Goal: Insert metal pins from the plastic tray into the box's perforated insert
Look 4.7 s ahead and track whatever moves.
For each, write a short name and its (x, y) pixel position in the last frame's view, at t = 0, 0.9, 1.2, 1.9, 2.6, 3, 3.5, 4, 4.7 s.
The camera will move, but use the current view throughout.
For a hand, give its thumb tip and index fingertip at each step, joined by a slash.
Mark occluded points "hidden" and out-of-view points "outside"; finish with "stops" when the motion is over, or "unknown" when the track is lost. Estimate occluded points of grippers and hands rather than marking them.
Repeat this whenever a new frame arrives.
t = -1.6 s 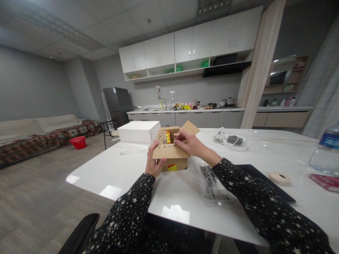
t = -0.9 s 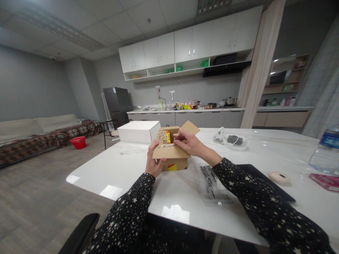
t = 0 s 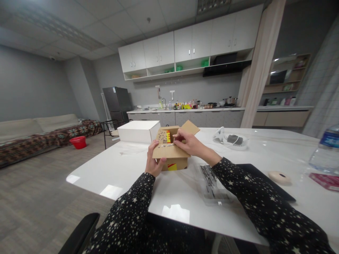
right hand: (175, 142)/(177, 141) (179, 145)/(177, 149) (179, 144)/(174, 149) (205, 148)/(203, 150) (219, 174)/(215, 173) (219, 173)/(215, 173) (218, 172)/(214, 171) (218, 168)/(212, 168) (213, 160)/(212, 162)

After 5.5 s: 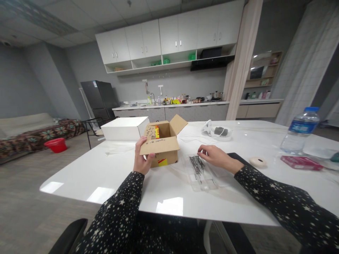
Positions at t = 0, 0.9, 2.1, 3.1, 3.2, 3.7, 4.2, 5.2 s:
thin metal pin: (199, 156) (188, 140) (164, 133) (163, 133) (163, 132) (163, 135) (163, 135) (160, 133)
right hand: (199, 153)/(199, 154) (188, 135)/(190, 137) (165, 130)/(162, 132) (162, 128)/(163, 131) (162, 127)/(164, 130) (160, 129)/(163, 132) (161, 129)/(163, 132) (158, 127)/(161, 134)

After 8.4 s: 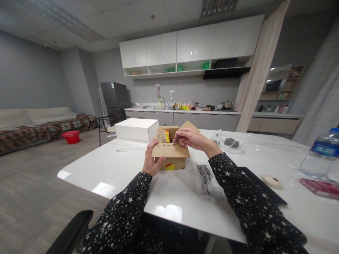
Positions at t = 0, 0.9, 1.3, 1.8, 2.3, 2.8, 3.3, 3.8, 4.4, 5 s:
right hand: (175, 133)/(176, 138) (174, 133)/(177, 138) (174, 134)/(177, 139) (173, 133)/(177, 138) (174, 134)/(176, 139) (174, 134)/(176, 139) (173, 134)/(176, 139) (173, 135)/(175, 141) (175, 135)/(175, 139) (187, 139)/(176, 136)

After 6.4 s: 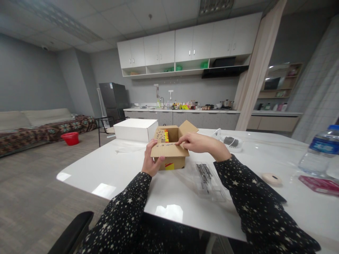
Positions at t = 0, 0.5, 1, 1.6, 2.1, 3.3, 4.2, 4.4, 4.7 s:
right hand: (185, 147)/(177, 148) (206, 156)/(200, 157) (211, 172)/(208, 171) (212, 178)/(205, 168) (212, 172)/(206, 168) (215, 178)/(208, 171) (214, 173)/(210, 175) unknown

